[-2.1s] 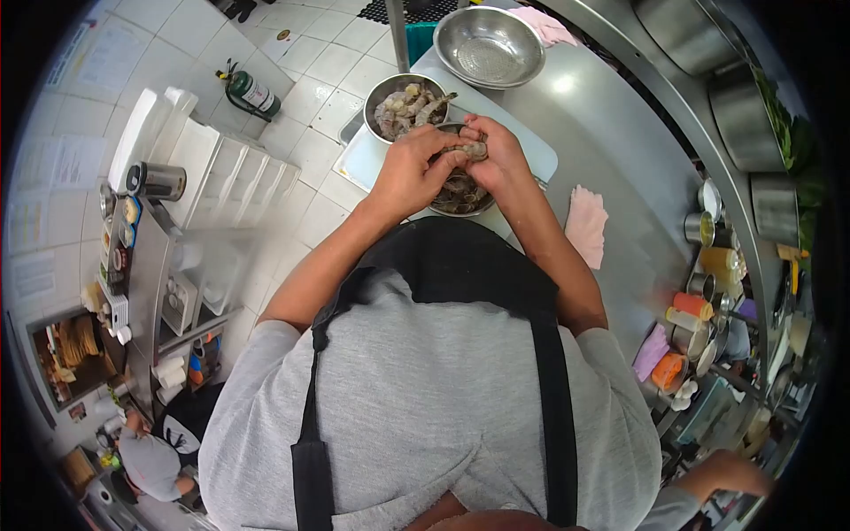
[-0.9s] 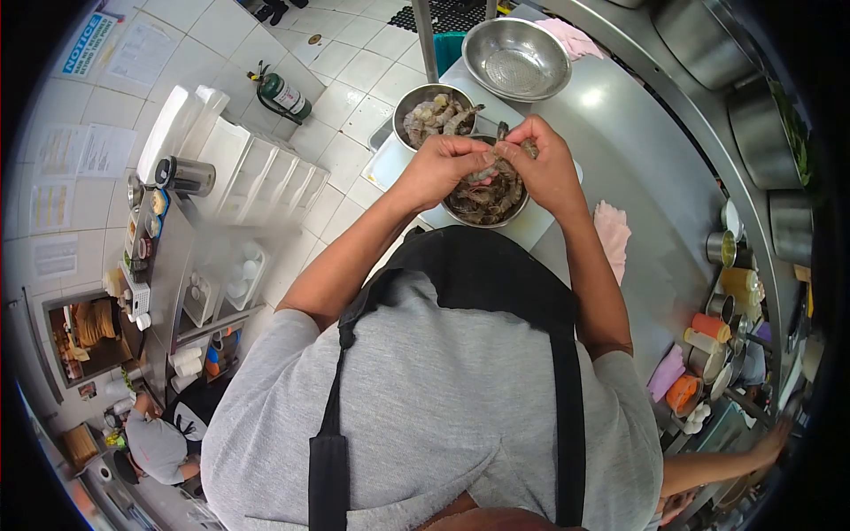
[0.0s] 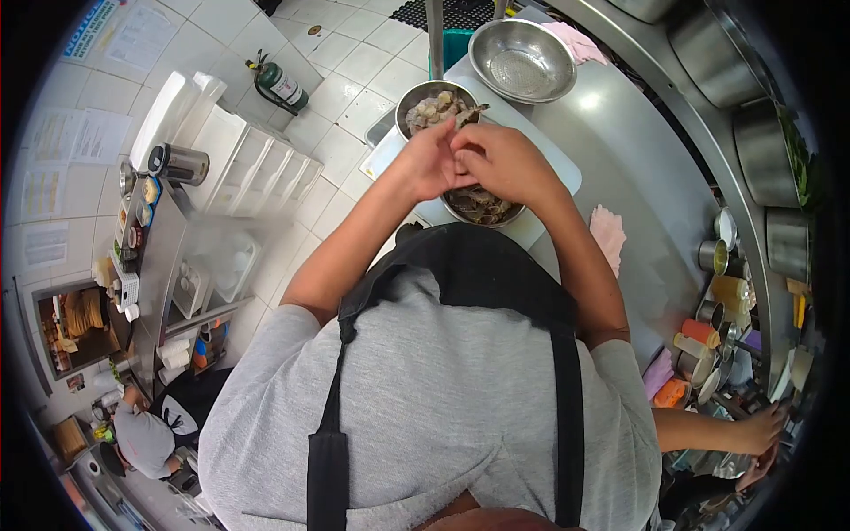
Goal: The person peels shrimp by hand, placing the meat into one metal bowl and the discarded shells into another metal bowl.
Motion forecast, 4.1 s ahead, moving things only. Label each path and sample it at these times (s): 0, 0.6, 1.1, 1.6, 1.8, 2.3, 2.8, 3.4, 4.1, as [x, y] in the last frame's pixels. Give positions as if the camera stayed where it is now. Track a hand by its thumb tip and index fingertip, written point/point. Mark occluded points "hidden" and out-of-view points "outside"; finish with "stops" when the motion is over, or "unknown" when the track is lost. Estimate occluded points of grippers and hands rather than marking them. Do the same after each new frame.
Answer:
raw grey shrimp: hidden hidden hidden hidden hidden hidden [462, 200] [461, 150] [471, 145]
shrimp tail shell piece: [444, 137] [408, 134] hidden hidden hidden hidden hidden hidden hidden
left hand: [453, 118]/[481, 131] [382, 97]/[406, 100] [379, 103]/[379, 106] [375, 121]/[385, 120] [405, 127]/[416, 125] [432, 133]/[444, 135] [434, 148]/[443, 145] [460, 152]/[463, 156] [467, 149]/[462, 137]
right hand: [470, 154]/[466, 148] [503, 153]/[500, 144] [483, 189]/[478, 182] [477, 197]/[476, 190] [484, 184]/[483, 179] [467, 200]/[461, 190] [469, 205]/[463, 197] [472, 163]/[470, 148] [483, 154]/[482, 158]

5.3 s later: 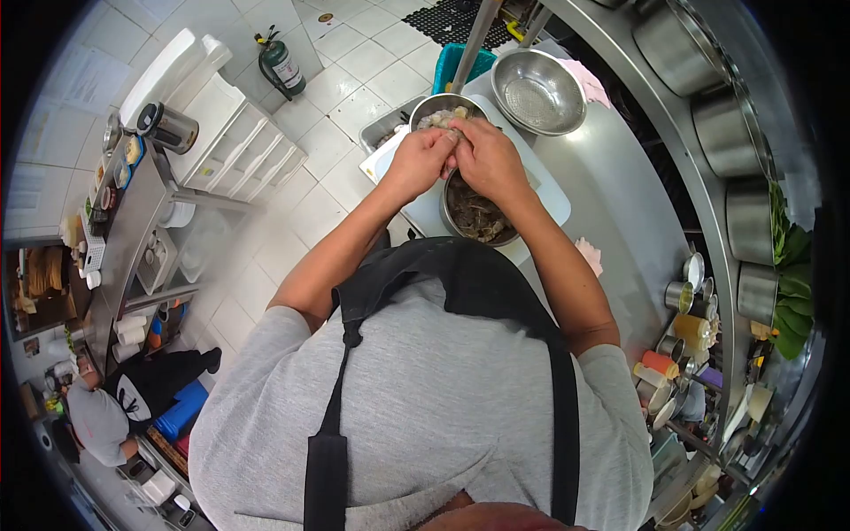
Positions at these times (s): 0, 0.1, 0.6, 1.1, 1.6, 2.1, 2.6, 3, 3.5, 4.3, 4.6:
raw grey shrimp: [453, 135] [461, 137] [482, 152] [482, 155] [491, 156] [501, 165] [500, 171] [504, 173] [526, 195] [519, 187] [515, 181]
left hand: [456, 134]/[458, 156] [466, 137]/[462, 160] [476, 149]/[470, 164] [478, 154]/[474, 168] [489, 159]/[484, 172] [488, 162]/[488, 172] [483, 160]/[484, 163] [493, 169]/[493, 173] [509, 183]/[510, 179] [507, 183]/[509, 172] [502, 183]/[498, 174]
right hand: [465, 139]/[457, 122] [472, 141]/[463, 130] [492, 151]/[482, 138] [492, 148]/[480, 145] [498, 159]/[484, 145] [511, 149]/[495, 145] [509, 157]/[498, 146] [503, 171]/[501, 169] [520, 169]/[516, 171] [515, 171]/[511, 166] [512, 170]/[509, 160]

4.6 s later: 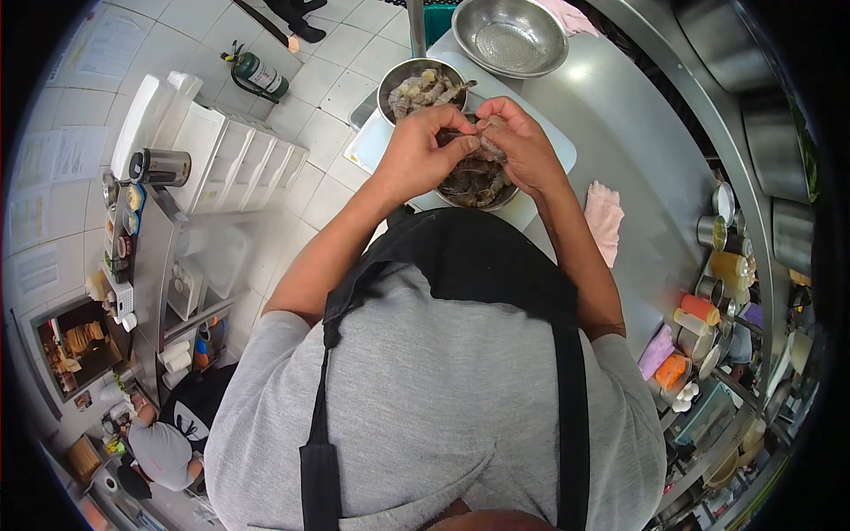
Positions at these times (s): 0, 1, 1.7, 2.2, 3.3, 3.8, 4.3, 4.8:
raw grey shrimp: [490, 137] [441, 97] [444, 101] [444, 101] hidden hidden hidden hidden
shrimp tail shell piece: hidden [514, 149] [475, 126] [472, 132] [322, 96] hidden hidden hidden
left hand: [473, 143]/[467, 135] [411, 86]/[434, 95] [460, 135]/[466, 146] [451, 142]/[452, 157] [306, 87]/[325, 78] [348, 96]/[335, 90] [346, 117]/[352, 111] [344, 127]/[353, 123]
right hand: [482, 127]/[477, 116] [507, 122]/[501, 116] [475, 133]/[474, 131] [473, 140]/[480, 130] [471, 114]/[470, 101] [505, 131]/[507, 122] [492, 152]/[496, 144] [486, 180]/[479, 174]

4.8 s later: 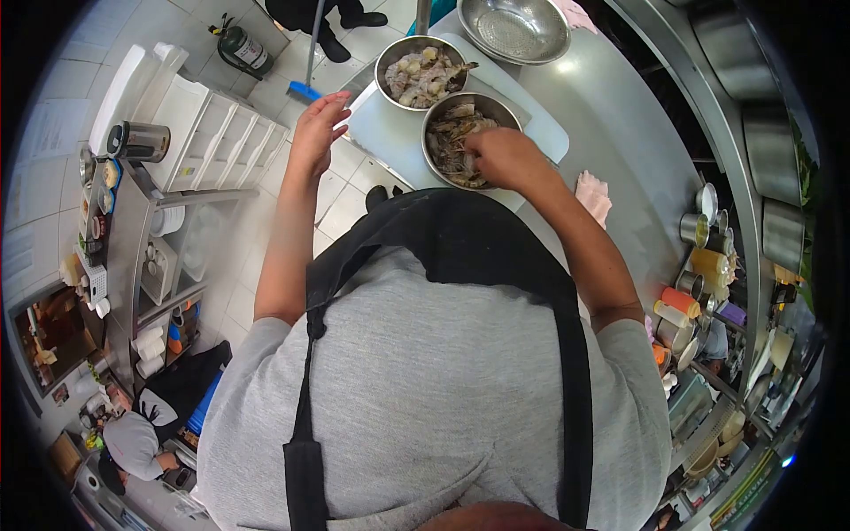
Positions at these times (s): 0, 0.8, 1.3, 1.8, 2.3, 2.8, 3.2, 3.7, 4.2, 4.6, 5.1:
raw grey shrimp: hidden hidden hidden hidden hidden [481, 120] [506, 117] [513, 106] [503, 97] stops
left hand: [342, 97]/[350, 94] [350, 103]/[358, 101] [350, 113]/[358, 110] [353, 114]/[362, 112] [358, 111]/[367, 110] [476, 110]/[488, 129] [490, 126]/[489, 116] [492, 94]/[509, 96] [495, 92]/[501, 87] [485, 80]/[506, 79] [497, 95]/[503, 86]
right hand: [485, 159]/[477, 153] [448, 160]/[450, 161] [447, 160]/[449, 162] [448, 160]/[450, 161] [455, 157]/[456, 158] [488, 131]/[487, 130] [530, 127]/[536, 101] [525, 126]/[521, 103] [517, 125]/[512, 106] [518, 113]/[523, 84] [514, 110]/[523, 99]

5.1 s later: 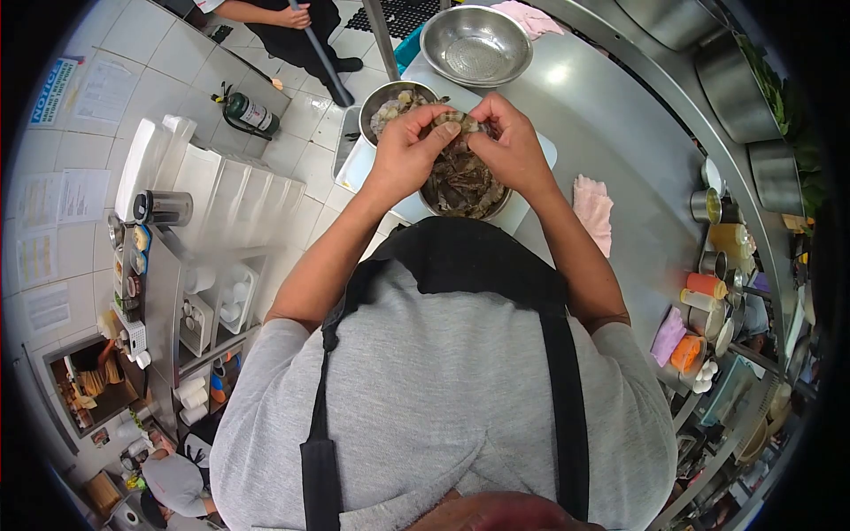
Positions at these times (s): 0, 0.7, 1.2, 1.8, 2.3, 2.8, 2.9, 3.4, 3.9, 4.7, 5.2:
raw grey shrimp: [458, 122] [448, 123] [437, 131] [445, 139] [452, 144] [465, 140] [466, 139] [467, 141] [482, 145] [493, 162] [481, 164]
left hand: [452, 127]/[458, 118] [431, 121]/[445, 116] [416, 127]/[432, 126] [439, 138]/[454, 135] [453, 145]/[455, 163] [447, 144]/[451, 157] [447, 144]/[452, 157] [445, 140]/[452, 151] [465, 147]/[465, 149] [468, 157]/[468, 149] [464, 165]/[467, 160]
right hand: [471, 137]/[478, 124] [459, 128]/[467, 129] [462, 133]/[470, 129] [460, 142]/[450, 119] [467, 142]/[455, 130] [480, 124]/[465, 123] [480, 121]/[463, 123] [483, 130]/[466, 121] [475, 148]/[472, 141] [490, 145]/[487, 148] [477, 155]/[474, 157]

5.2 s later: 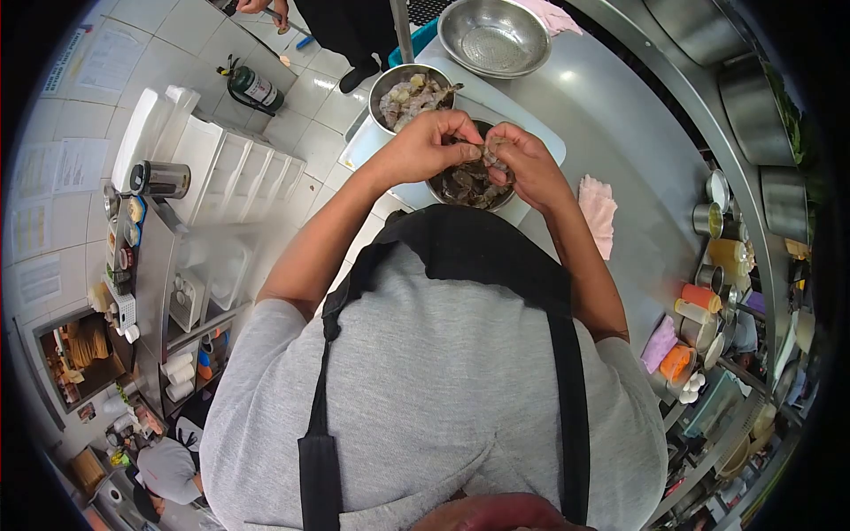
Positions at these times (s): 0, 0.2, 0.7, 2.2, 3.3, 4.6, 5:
left hand: [477, 153]/[480, 148] [477, 153]/[478, 146] [483, 166]/[492, 150] [483, 136]/[491, 132] [444, 89]/[470, 101] [338, 42]/[336, 37] [378, 72]/[373, 63]
right hand: [491, 144]/[488, 146] [492, 145]/[488, 144] [488, 146]/[488, 141] [492, 121]/[492, 116] [463, 118]/[460, 115] [522, 124]/[511, 102] [533, 130]/[524, 104]

